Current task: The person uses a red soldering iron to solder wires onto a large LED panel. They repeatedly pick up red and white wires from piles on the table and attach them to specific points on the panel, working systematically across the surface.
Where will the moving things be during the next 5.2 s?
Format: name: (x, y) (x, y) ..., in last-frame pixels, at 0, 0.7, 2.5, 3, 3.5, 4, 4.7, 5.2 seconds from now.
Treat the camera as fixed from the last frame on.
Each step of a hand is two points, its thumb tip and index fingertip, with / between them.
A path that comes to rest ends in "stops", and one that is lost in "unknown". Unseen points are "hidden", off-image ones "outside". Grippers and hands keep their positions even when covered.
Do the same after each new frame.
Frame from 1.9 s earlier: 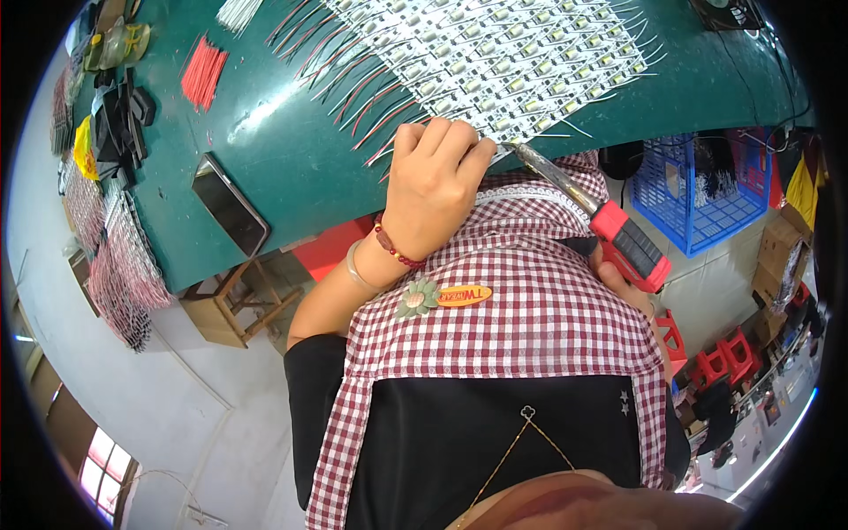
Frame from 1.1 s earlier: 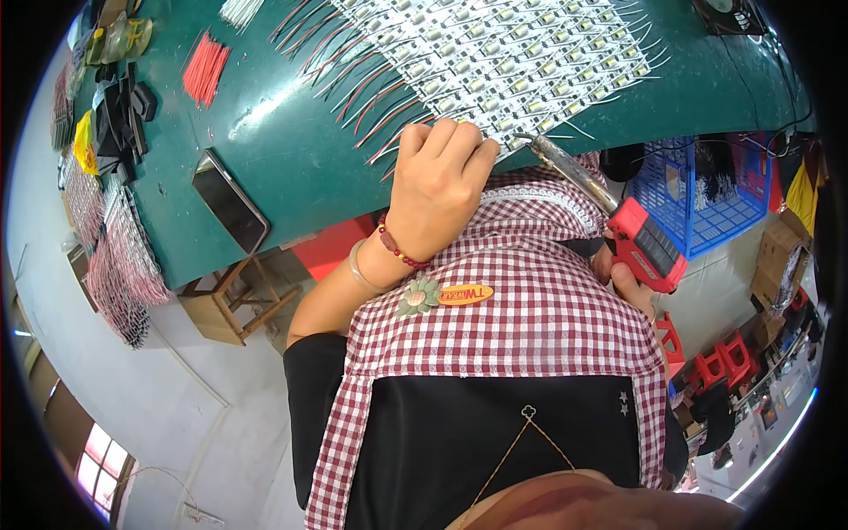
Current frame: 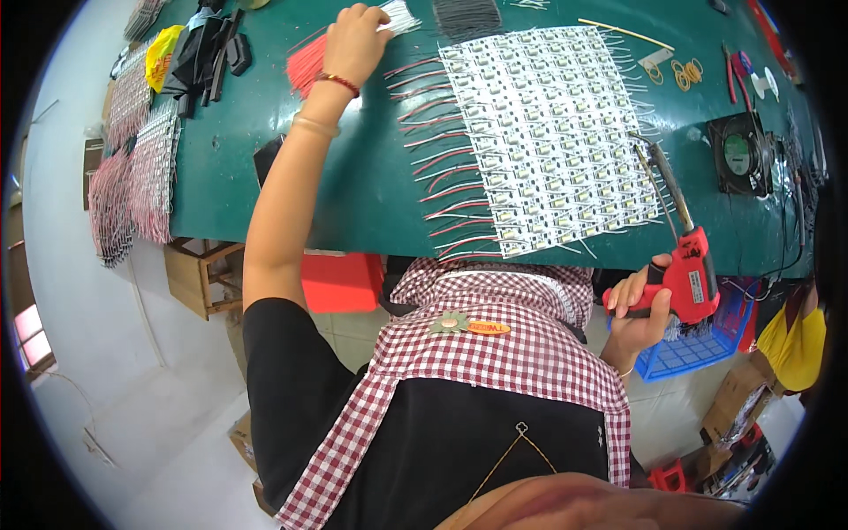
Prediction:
red soldering gun: (688, 270) (703, 256) (654, 142) (577, 82) (568, 86) (578, 83) (606, 82) hidden
small bunch of white wires: hidden (386, 16) (453, 56) (465, 56) (466, 56) (467, 57) (467, 56) (455, 65)
left hand: (387, 29)/(383, 21) (383, 24)/(386, 15) (433, 57)/(452, 50) (445, 65)/(459, 56) (444, 64)/(461, 55) (445, 65)/(461, 56) (446, 63)/(462, 55) (436, 65)/(451, 58)
right hand: (672, 293)/(660, 251) (689, 274)/(674, 238) (645, 175)/(623, 155) (555, 111)/(553, 115) (546, 116)/(550, 130) (555, 112)/(557, 131) (584, 111)/(574, 106) (813, 248)/(804, 224)

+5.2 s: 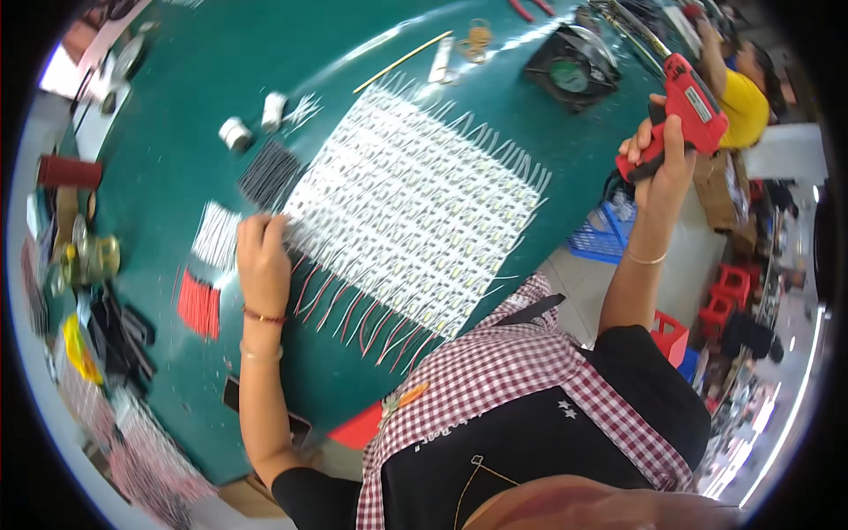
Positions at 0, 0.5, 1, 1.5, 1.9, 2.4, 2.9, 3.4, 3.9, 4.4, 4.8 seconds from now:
red soldering gun: (686, 103) (692, 116) (425, 171) (393, 193) (398, 189) (419, 196) (414, 203) (412, 205) (419, 196) (413, 203) (423, 191)
small bunch of white wires: (289, 220) (293, 214) (300, 211) (301, 210) (301, 209) (313, 218) stops
left hand: (276, 231)/(282, 218) (278, 232)/(284, 214) (286, 229)/(294, 211) (291, 227)/(297, 211) (291, 228)/(297, 211) (302, 238)/(308, 220) stops
right hand: (676, 118)/(654, 98) (673, 121)/(662, 117) (423, 215)/(419, 212) (390, 237)/(400, 234) (397, 233)/(403, 231) (418, 239)/(424, 240) (413, 245)/(418, 241) (411, 247)/(419, 245) (420, 238)/(422, 240) (412, 246)/(416, 242) (422, 233)/(427, 240)

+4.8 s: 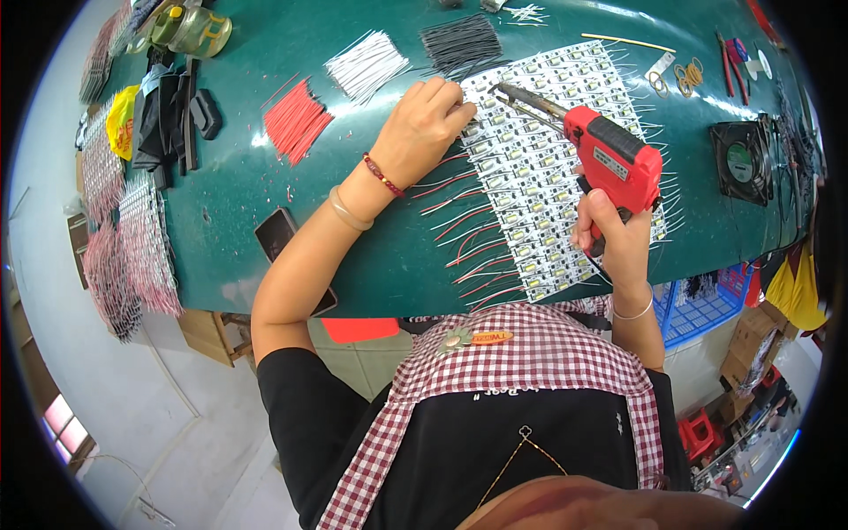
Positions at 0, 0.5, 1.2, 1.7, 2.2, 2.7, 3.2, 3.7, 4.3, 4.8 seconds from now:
red soldering gun: (611, 152) (611, 178) (607, 183) (605, 181) (600, 181) (611, 178) (624, 178) (641, 179) (603, 178) (604, 179)
small bunch of white wires: (476, 109) (484, 124) (483, 124) (485, 125) (485, 125) (474, 134) (445, 132) (440, 98) (481, 126) (483, 125)
left hand: (456, 120)/(471, 111) (460, 134)/(479, 125) (460, 135)/(480, 126) (462, 137)/(479, 126) (462, 135)/(477, 125) (459, 134)/(465, 129) (428, 127)/(438, 120) (423, 101)/(432, 96) (456, 137)/(472, 127) (459, 134)/(477, 125)
right hand: (590, 188)/(583, 198) (589, 208)/(587, 217) (587, 213)/(585, 227) (581, 217)/(581, 218) (578, 215)/(577, 215) (588, 211)/(586, 215) (605, 210)/(597, 199) (621, 213)/(607, 201) (583, 213)/(580, 215) (579, 215)/(579, 217)

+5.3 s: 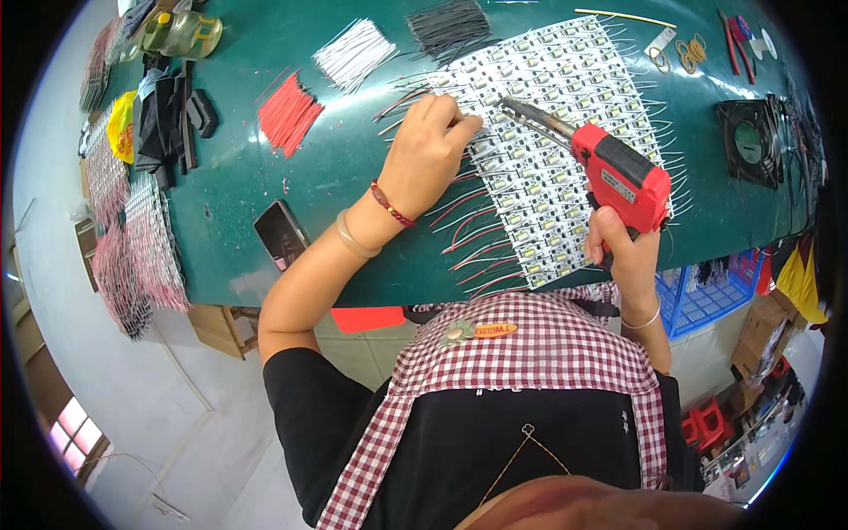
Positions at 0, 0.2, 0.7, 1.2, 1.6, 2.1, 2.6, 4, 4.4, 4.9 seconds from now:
red soldering gun: (619, 172) (612, 177) (608, 183) (612, 183) (629, 191) (615, 207) (619, 214) (617, 240) stops
small bunch of white wires: (484, 123) (484, 125) (485, 125) (485, 125) (485, 129) (494, 141) (495, 140) (505, 158) (502, 166) (495, 178)
left hand: (461, 132)/(478, 123) (461, 133)/(479, 123) (460, 136)/(479, 125) (460, 136)/(480, 125) (461, 134)/(478, 126) (468, 154)/(489, 142) (473, 154)/(483, 145) (483, 171)/(491, 166) (480, 173)/(493, 162) (475, 184)/(487, 172)
right hand: (596, 207)/(590, 198) (588, 213)/(589, 216) (582, 220)/(585, 214) (588, 219)/(588, 217) (604, 227)/(597, 218) (589, 242)/(592, 236) (599, 242)/(590, 232) (588, 272)/(589, 271) stops

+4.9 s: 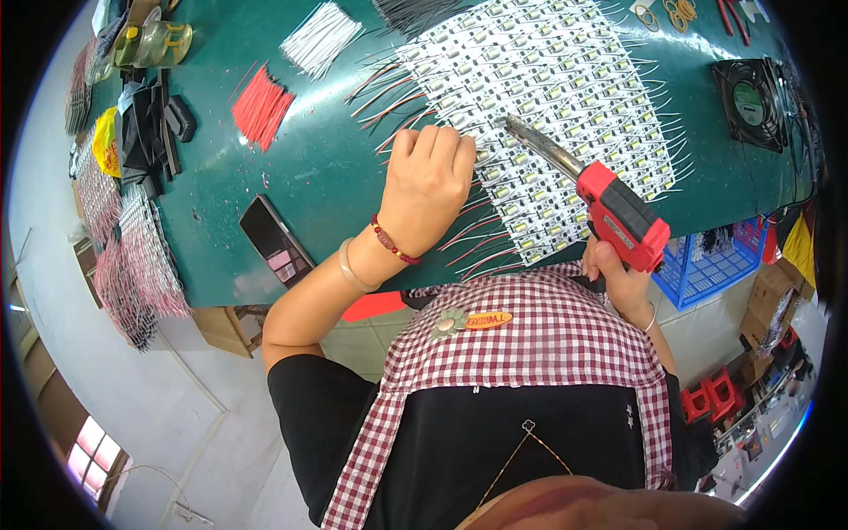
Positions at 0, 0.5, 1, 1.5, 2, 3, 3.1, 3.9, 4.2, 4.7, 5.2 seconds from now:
red soldering gun: (619, 209) (617, 208) (615, 211) (609, 212) (622, 211) (617, 226) (616, 226) (615, 228) (615, 228) (630, 237) (619, 245)
small bunch of white wires: (478, 151) (484, 131) (485, 130) (484, 129) (485, 129) (496, 148) (496, 148) (493, 147) (494, 148) (500, 155) (506, 166)
left hand: (458, 159)/(469, 145) (460, 144)/(477, 134) (464, 142)/(478, 135) (468, 141)/(479, 134) (466, 140)/(477, 136) (470, 164)/(490, 150) (470, 164)/(490, 150) (468, 160)/(488, 150) (469, 160)/(488, 150) (474, 168)/(495, 155) (481, 179)/(501, 166)
right hand: (591, 245)/(589, 240) (587, 244)/(588, 236) (582, 247)/(584, 233) (577, 247)/(580, 235) (594, 244)/(589, 247) (589, 258)/(586, 259) (588, 258)/(585, 258) (586, 260)/(584, 256) (585, 260)/(584, 255) (601, 267)/(595, 236) (590, 277)/(586, 271)

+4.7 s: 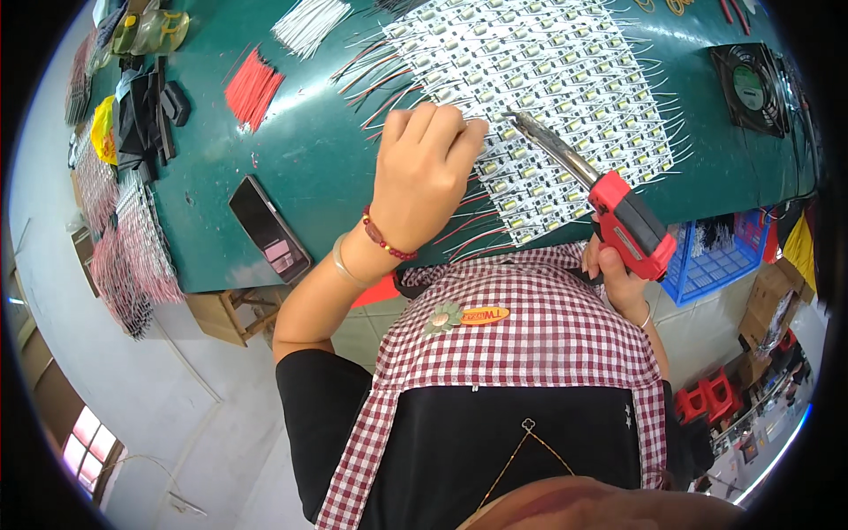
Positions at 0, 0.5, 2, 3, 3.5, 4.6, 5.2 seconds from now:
red soldering gun: (627, 220) (615, 231) (611, 248) (614, 247) (628, 250) (628, 259) (628, 269)
small bunch of white wires: (488, 131) (496, 144) (503, 161) (504, 159) (497, 169) (511, 178) (515, 191)
left hand: (462, 145)/(483, 131) (469, 158)/(490, 144) (474, 174)/(499, 161) (481, 174)/(498, 159) (475, 178)/(494, 164) (488, 188)/(505, 173) (493, 201)/(511, 190)
right hand: (596, 251)/(590, 219) (585, 263)/(581, 257) (582, 273)/(584, 262) (583, 271)/(585, 263) (597, 277)/(593, 273) (594, 287)/(593, 279) (597, 296)/(596, 290)

